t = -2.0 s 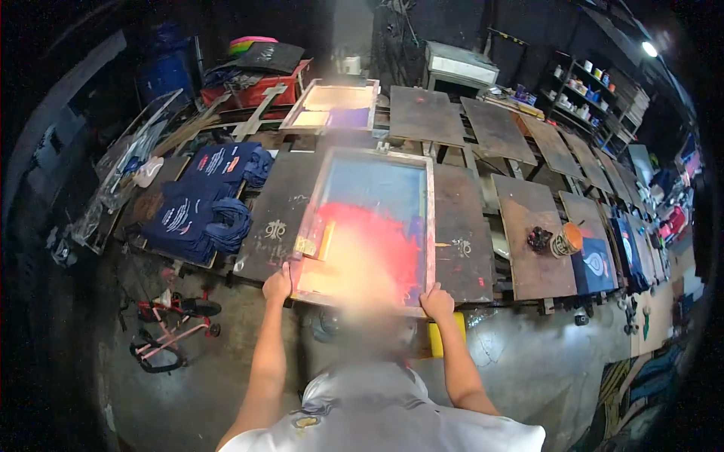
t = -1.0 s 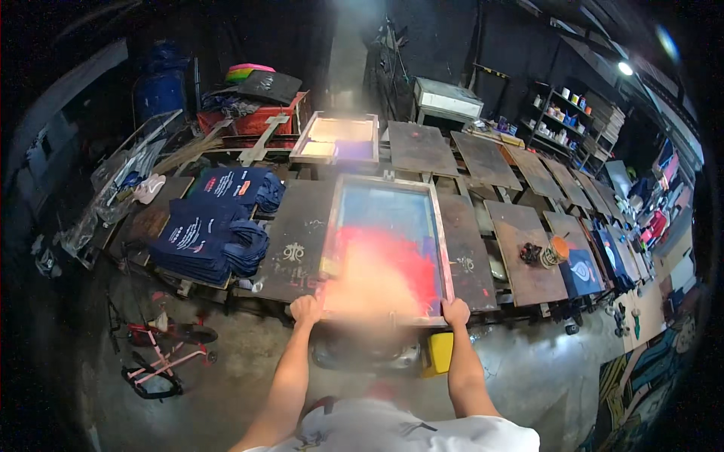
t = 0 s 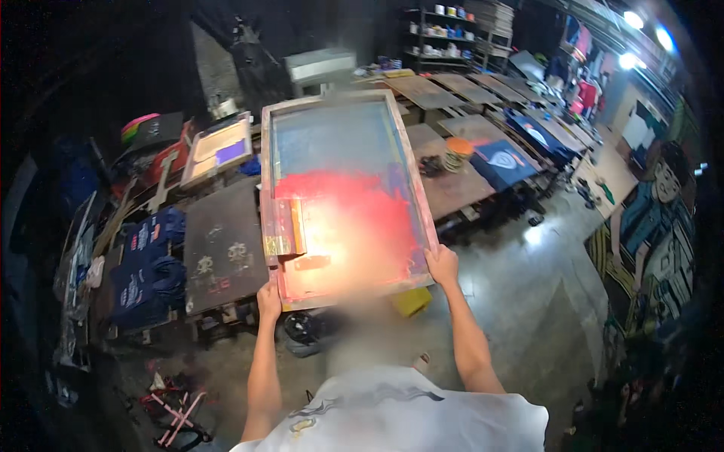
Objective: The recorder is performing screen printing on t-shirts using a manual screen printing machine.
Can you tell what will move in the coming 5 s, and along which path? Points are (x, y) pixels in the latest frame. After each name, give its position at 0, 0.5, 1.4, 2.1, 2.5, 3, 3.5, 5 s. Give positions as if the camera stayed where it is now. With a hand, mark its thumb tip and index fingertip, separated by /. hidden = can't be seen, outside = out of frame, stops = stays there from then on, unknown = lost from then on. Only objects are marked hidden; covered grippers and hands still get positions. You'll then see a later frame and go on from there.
wooden screen printing frame: (344, 198) (488, 210) (533, 181) (501, 151) (485, 146) (484, 150) stops
left hand: (274, 280)/(278, 286) (415, 254)/(411, 267) (483, 187)/(474, 201) (483, 169)/(480, 184) (485, 173)/(484, 188) (489, 176)/(487, 191) (487, 178)/(486, 193) (491, 181)/(489, 196)
right hand: (425, 249)/(435, 255) (539, 282)/(543, 287) (568, 234)/(571, 243) (549, 179)/(552, 186) (535, 163)/(538, 167) stops

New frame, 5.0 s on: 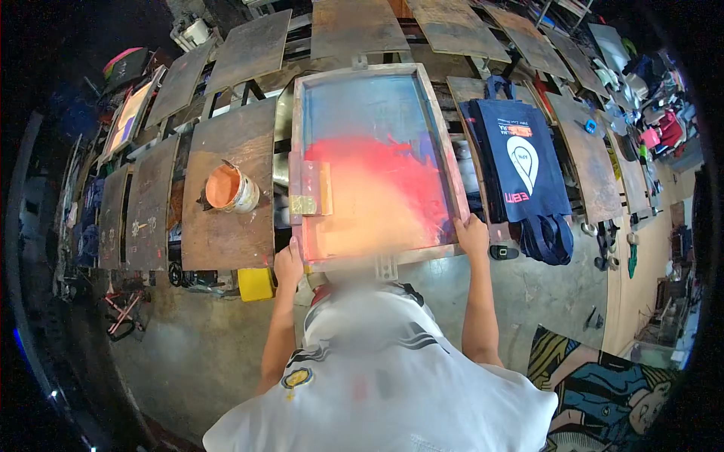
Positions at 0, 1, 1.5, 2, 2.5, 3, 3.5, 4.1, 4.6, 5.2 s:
white tub of orange ink: (231, 189) (231, 189) (231, 189) (231, 189) (231, 189) (231, 189) (231, 188) (244, 205) (249, 209) (249, 212)
ink-coated stirring stick: (230, 168) (230, 168) (230, 168) (234, 172) (216, 180) (223, 181) (228, 186) (251, 195) (283, 215) (276, 200)
left hand: (293, 238)/(297, 253) (302, 240)/(294, 241) (291, 250)/(287, 250) (232, 235)/(229, 236) (234, 225)/(226, 217) (250, 228)/(242, 218) (236, 205)/(212, 181) (252, 223)/(228, 194) (253, 225)/(236, 196) (257, 224)/(234, 201)
right hand: (456, 219)/(468, 225) (455, 219)/(469, 226) (386, 192)/(402, 178) (238, 161)/(243, 148) (226, 178)/(230, 176) (235, 181)/(238, 178) (236, 184)/(240, 181) (263, 199)/(268, 196) (289, 218)/(302, 222) (288, 203)/(291, 201)

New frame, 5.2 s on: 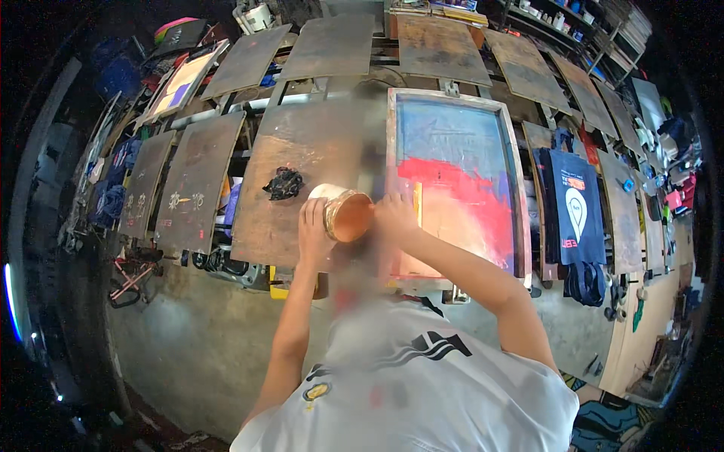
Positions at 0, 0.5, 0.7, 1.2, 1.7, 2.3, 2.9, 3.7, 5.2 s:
white tub of orange ink: (342, 214) (337, 216) (333, 217) (329, 213) (327, 206) (329, 200) (329, 204) (327, 210) (332, 201)
ink-coated stirring stick: (368, 207) (361, 233) (357, 236) (339, 219) (339, 201) (344, 199) (342, 205) (341, 205) (352, 199)
left hand: (341, 227)/(326, 198) (334, 230)/(317, 208) (330, 231)/(310, 210) (328, 227)/(303, 204) (333, 228)/(298, 201) (335, 223)/(301, 195) (338, 225)/(303, 197) (337, 227)/(301, 202) (340, 224)/(305, 195)
right hand: (379, 212)/(380, 210) (370, 244)/(370, 244) (362, 246)/(364, 245) (344, 238)/(354, 243) (358, 213)/(365, 212) (360, 201)/(362, 200) (346, 204)/(355, 204) (340, 208)/(351, 210) (357, 197)/(358, 193)

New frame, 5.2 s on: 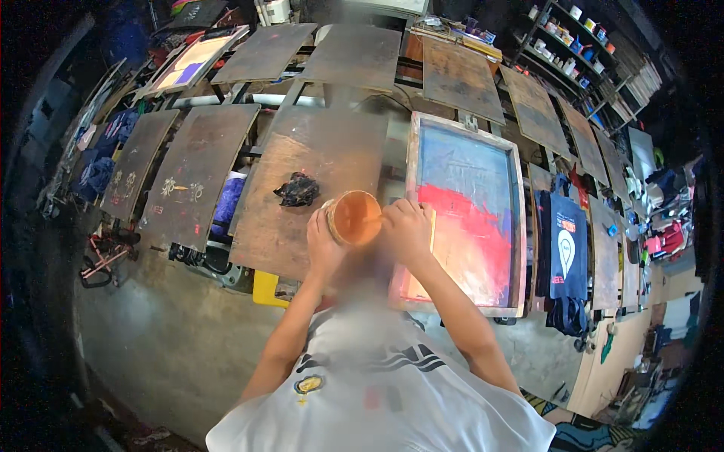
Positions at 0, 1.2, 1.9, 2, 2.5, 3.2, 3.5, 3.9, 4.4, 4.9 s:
white tub of orange ink: (353, 218) (334, 212) stops
ink-coated stirring stick: (374, 219) (409, 227) (456, 258) (458, 275) (453, 278) (447, 282) (458, 281) (460, 281) (464, 281) (448, 278)
left hand: (353, 242)/(325, 207) (343, 241)/(316, 208) (340, 261)/(330, 250) (365, 278)/(363, 277) (383, 256)/(375, 246) (385, 258)/(379, 254) stops
right hand: (384, 219)/(386, 215) (431, 239)/(419, 249) (485, 274)/(476, 285) (484, 288)/(477, 294) (462, 285)/(462, 282) (461, 283)/(463, 285) (467, 283)/(470, 283) (475, 286)/(477, 281) (479, 288)/(481, 281) (460, 281)/(461, 278)

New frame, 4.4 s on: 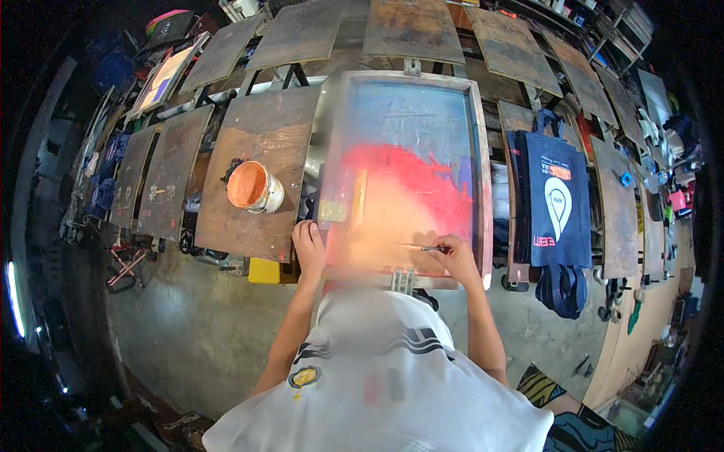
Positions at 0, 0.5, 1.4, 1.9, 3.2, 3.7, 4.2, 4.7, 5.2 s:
ink-coated stirring stick: (413, 246) (389, 244) (394, 245) (407, 243) (399, 246) (408, 245) (390, 246) (414, 249) (386, 239)
right hand: (432, 253)/(435, 245) (404, 246)/(408, 242) (415, 248)/(418, 243) (431, 247)/(438, 242) (421, 249)/(422, 243) (426, 249)/(431, 245) (405, 248)/(408, 245) (433, 253)/(440, 246) (407, 244)/(411, 239)

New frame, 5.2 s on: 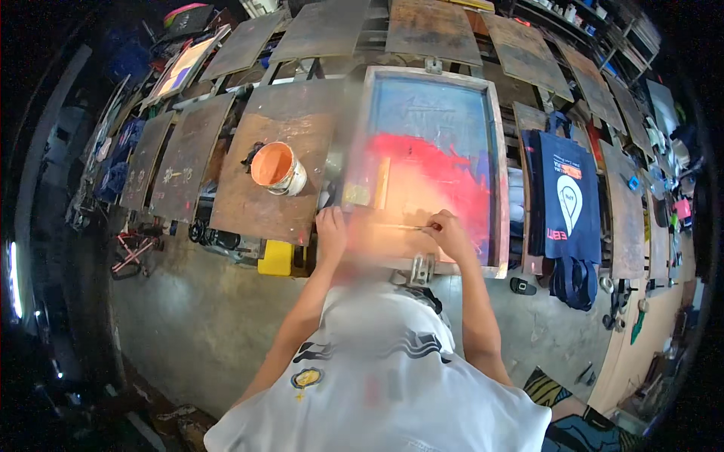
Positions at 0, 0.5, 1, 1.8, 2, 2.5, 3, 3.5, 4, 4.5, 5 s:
ink-coated stirring stick: (406, 227) (431, 224) (304, 170) (404, 219) (423, 231) (403, 231) (419, 233) (410, 234) (423, 236) (411, 233) (418, 235)
left hand: (337, 209)/(337, 210) (337, 221)/(341, 222) (306, 221)/(313, 220) (337, 235)/(341, 224) (352, 229)/(353, 214) (355, 222)/(343, 212) (348, 221)/(335, 213) stops
right hand: (426, 232)/(431, 228) (468, 220)/(467, 228) (324, 128)/(338, 144) (436, 214)/(436, 222) (456, 231)/(456, 231) (432, 230)/(430, 232) (444, 236)/(445, 230) (434, 236)/(435, 230) (449, 240)/(451, 233) (434, 238)/(434, 230) (440, 241)/(440, 231)

